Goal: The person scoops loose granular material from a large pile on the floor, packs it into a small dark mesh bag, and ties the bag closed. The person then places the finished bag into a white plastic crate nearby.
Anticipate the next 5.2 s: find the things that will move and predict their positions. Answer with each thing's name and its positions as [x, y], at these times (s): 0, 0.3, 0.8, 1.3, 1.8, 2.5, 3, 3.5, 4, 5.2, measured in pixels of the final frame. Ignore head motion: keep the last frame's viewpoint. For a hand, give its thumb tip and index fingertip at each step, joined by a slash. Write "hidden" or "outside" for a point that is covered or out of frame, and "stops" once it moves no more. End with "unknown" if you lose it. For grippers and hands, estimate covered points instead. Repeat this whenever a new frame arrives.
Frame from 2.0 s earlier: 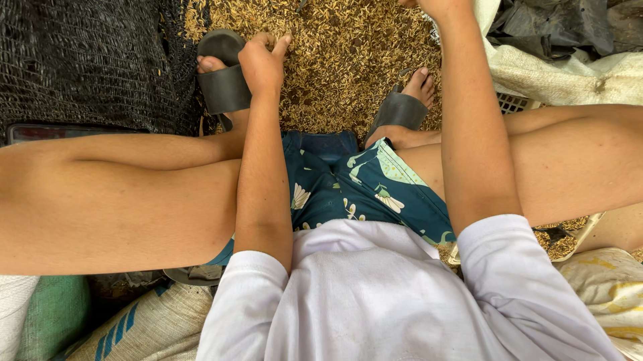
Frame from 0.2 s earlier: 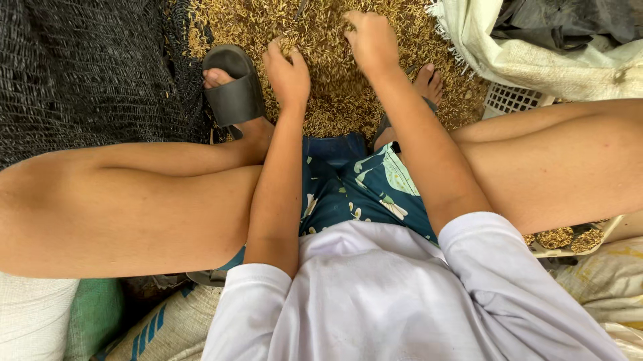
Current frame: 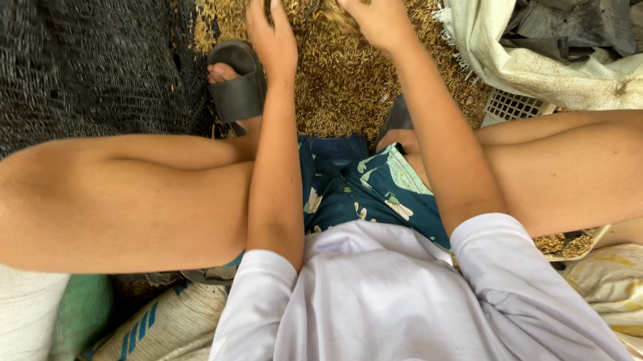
small dark planting bag filled with husks: [313, 14] [311, 1] [293, 12] outside [290, 3] [302, 8] outside [312, 13] [317, 9] [299, 2]
left hand: [278, 4]/outside outside [288, 12]/outside outside [281, 7]/[279, 31] outside outside outside [301, 1]/outside outside
right hand: outside [323, 16]/outside [310, 47]/outside [294, 52]/outside [311, 62]/[290, 10] [308, 27]/[322, 6] [301, 47]/outside [303, 65]/[298, 8] [370, 47]/[387, 22] [299, 55]/outside

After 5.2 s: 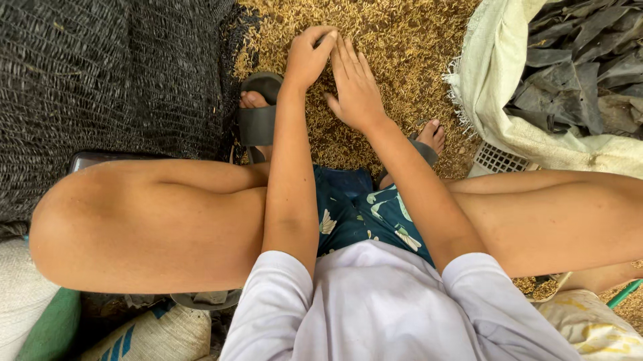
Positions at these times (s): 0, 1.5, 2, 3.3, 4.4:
small dark planting bag filled with husks: [332, 48] [335, 46] [333, 49] [359, 52] [345, 40]
left hand: [330, 35]/[332, 26] [318, 34]/[330, 14] [317, 44]/[314, 33] [337, 35]/[331, 18] [306, 37]/[318, 28]
right hand: [329, 96]/[337, 44] [346, 66]/[341, 41] [354, 48]/[343, 19] [372, 53]/[373, 35] [353, 65]/[348, 59]

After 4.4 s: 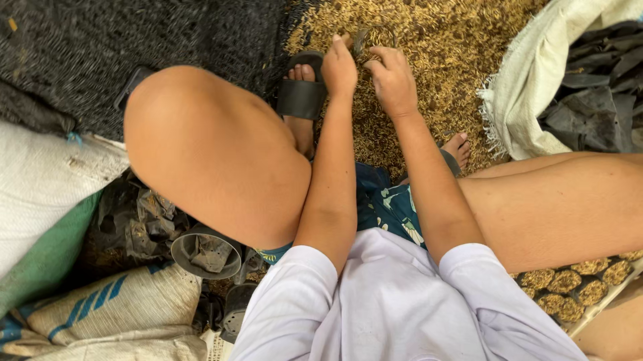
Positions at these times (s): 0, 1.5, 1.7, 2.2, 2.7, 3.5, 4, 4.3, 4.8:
small dark planting bag filled with husks: [371, 44] [385, 49] [381, 52] [375, 55] [375, 55] [375, 55] [368, 60] [369, 60] [377, 57]
left hand: [336, 34]/[347, 32] [381, 32]/[382, 19] [362, 30]/[367, 23] [361, 79]/[354, 80] [342, 117]/[330, 116] [372, 122]/[357, 110] [355, 96]/[354, 82] [341, 63]/[337, 60] [367, 47]/[356, 40]
right hand: [374, 69]/[370, 62] [392, 44]/[392, 29] [396, 62]/[406, 52] [410, 72]/[405, 72] [412, 102]/[422, 88] [374, 123]/[374, 129] [383, 64]/[385, 63] [368, 68]/[372, 57] [403, 59]/[395, 56]

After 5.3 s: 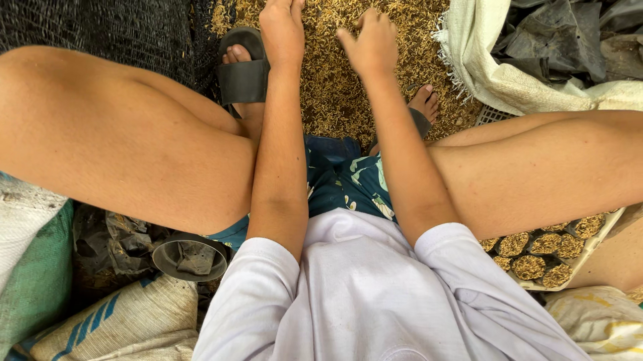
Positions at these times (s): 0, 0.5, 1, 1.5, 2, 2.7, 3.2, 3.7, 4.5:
small dark planting bag filled with husks: [315, 10] [315, 12] [308, 16] [309, 14] [311, 12] [300, 3] [308, 12] [319, 9] [582, 212]
left hand: outside outside/[298, 0] [284, 10]/outside outside [298, 0]/outside outside/[288, 5] outside outside outside
right hand: [339, 32]/[359, 26] [337, 6]/[334, 13] outside [302, 31]/outside [343, 23]/[343, 10] [291, 31]/outside [307, 50]/outside [312, 7]/outside [566, 183]/[564, 177]

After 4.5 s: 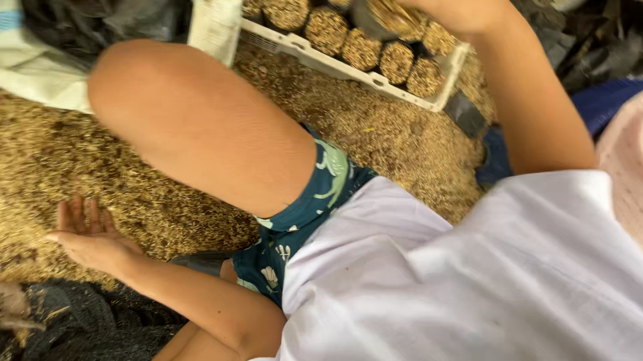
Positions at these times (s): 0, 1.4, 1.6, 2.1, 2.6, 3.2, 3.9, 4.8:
small dark planting bag filled with husks: [390, 17] hidden hidden [418, 71] [418, 71] [421, 88] [425, 94] [133, 117]
empty crumpled dark planting bag: hidden hidden hidden hidden [112, 204] [118, 201] [139, 223] [140, 216]
left hand: [45, 239]/[59, 205] [135, 200]/[139, 193] [104, 209]/[117, 198] [65, 248]/[82, 229] [93, 215]/[103, 202] [98, 211]/[103, 201] [112, 213]/[93, 217] [200, 171]/[107, 137]

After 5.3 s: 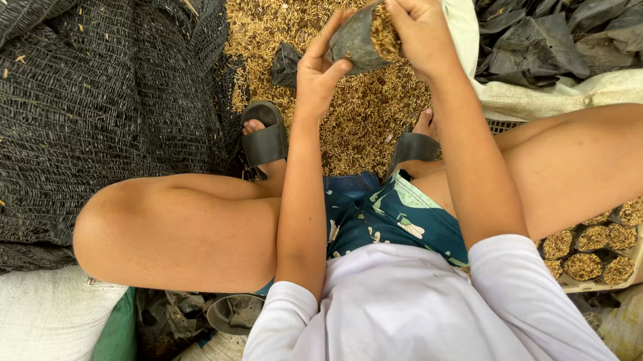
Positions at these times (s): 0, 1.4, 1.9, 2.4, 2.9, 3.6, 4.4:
small dark planting bag filled with husks: [366, 38] [344, 124] [345, 137] [345, 137] [344, 120] [345, 106] [346, 108]
left hand: [354, 66]/[340, 23] [335, 88]/[331, 95] [330, 153]/[314, 162] [349, 165]/[340, 169] [327, 125]/[336, 129] [328, 100]/[325, 90] [334, 97]/[327, 107]
right hand: [388, 4]/[376, 16] [344, 136]/[331, 114] [372, 127]/[384, 129] [350, 158]/[357, 161] [346, 132]/[347, 124] [363, 105]/[359, 93] [351, 132]/[337, 110]

